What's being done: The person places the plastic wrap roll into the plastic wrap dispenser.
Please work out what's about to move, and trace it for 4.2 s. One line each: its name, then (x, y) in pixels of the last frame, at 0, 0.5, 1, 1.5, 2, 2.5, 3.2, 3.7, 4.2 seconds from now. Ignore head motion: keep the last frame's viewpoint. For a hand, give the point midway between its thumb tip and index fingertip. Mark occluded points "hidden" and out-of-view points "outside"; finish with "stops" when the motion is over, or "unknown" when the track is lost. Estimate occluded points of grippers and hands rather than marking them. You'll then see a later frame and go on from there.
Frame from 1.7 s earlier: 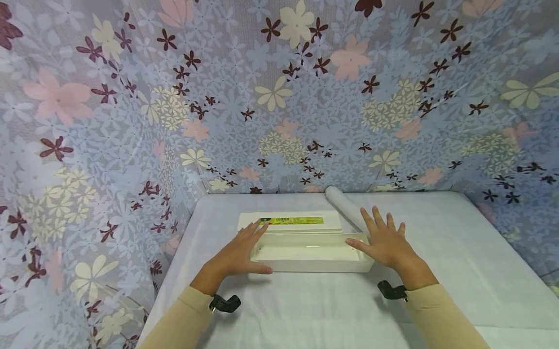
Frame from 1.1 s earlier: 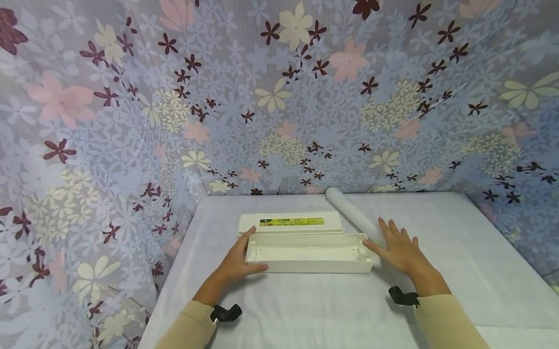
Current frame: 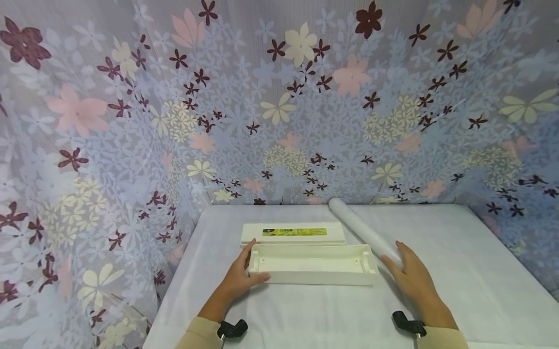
right hand: (395, 248) (395, 252) (395, 254) (396, 253) (396, 252) (399, 250) (404, 249) stops

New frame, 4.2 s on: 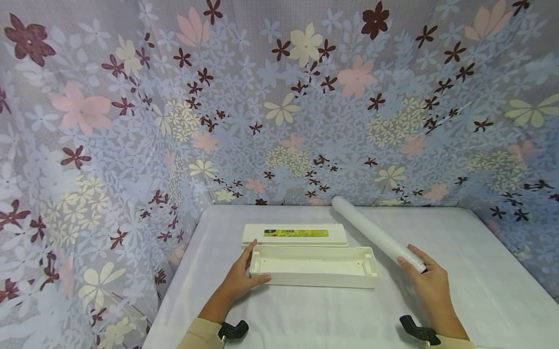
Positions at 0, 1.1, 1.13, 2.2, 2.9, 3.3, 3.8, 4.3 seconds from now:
plastic wrap roll: (375, 232) (379, 231) (379, 231) (374, 230) (369, 230) (365, 231) (362, 231) (357, 232)
right hand: (410, 250) (416, 247) (416, 247) (411, 243) (407, 242) (405, 242) (402, 242) (399, 242)

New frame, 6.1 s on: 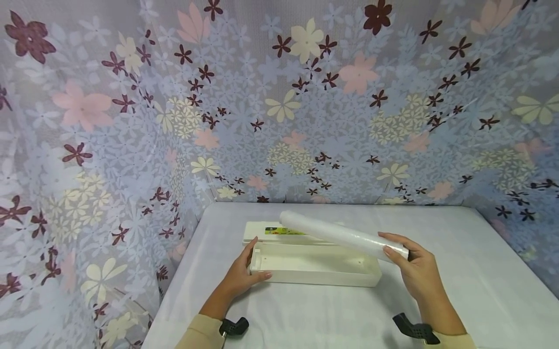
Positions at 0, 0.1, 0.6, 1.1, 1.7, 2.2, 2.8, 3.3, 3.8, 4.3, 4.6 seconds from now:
plastic wrap roll: (343, 236) (342, 236) (331, 239) (322, 246) (319, 251) (317, 252) stops
right hand: (388, 239) (388, 239) (379, 237) (372, 239) (367, 241) (365, 241) (362, 242) stops

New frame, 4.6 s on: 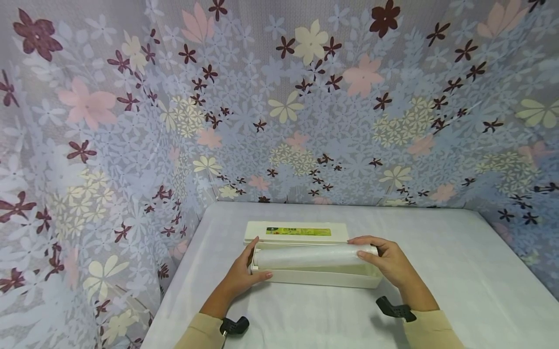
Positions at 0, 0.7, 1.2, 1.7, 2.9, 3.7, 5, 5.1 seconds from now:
right hand: (361, 246) (361, 251) (360, 254) (357, 257) (355, 260) (361, 258) (368, 253) (369, 254)

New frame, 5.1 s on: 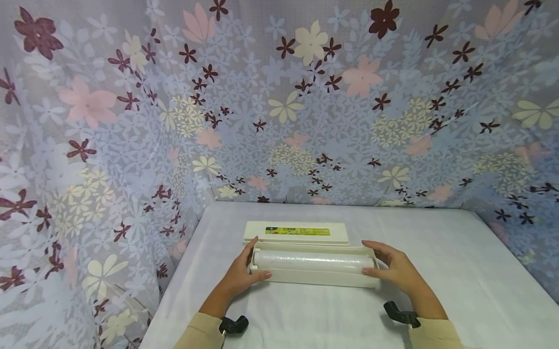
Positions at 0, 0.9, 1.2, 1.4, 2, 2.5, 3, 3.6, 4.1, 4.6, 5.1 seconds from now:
white dispenser lid with green label: (296, 232) (296, 232) (296, 232) (296, 232) (296, 232) (296, 232) (301, 232) (301, 232) (300, 229) (294, 213) (297, 214)
left hand: (272, 252) (272, 252) (272, 252) (272, 252) (264, 245) (261, 220) (274, 229) (274, 231) (272, 229) (266, 221) (267, 220)

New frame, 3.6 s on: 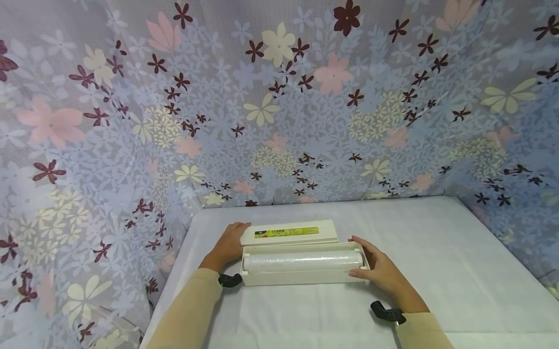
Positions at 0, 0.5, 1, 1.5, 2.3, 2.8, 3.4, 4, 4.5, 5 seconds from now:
white dispenser lid with green label: (288, 233) (286, 230) (279, 215) (281, 215) (294, 221) (296, 228) (297, 236) (300, 243) (302, 246) (303, 248)
left hand: (262, 234) (260, 232) (253, 224) (254, 224) (262, 227) (264, 231) (265, 237) (267, 244) (269, 248) (270, 250)

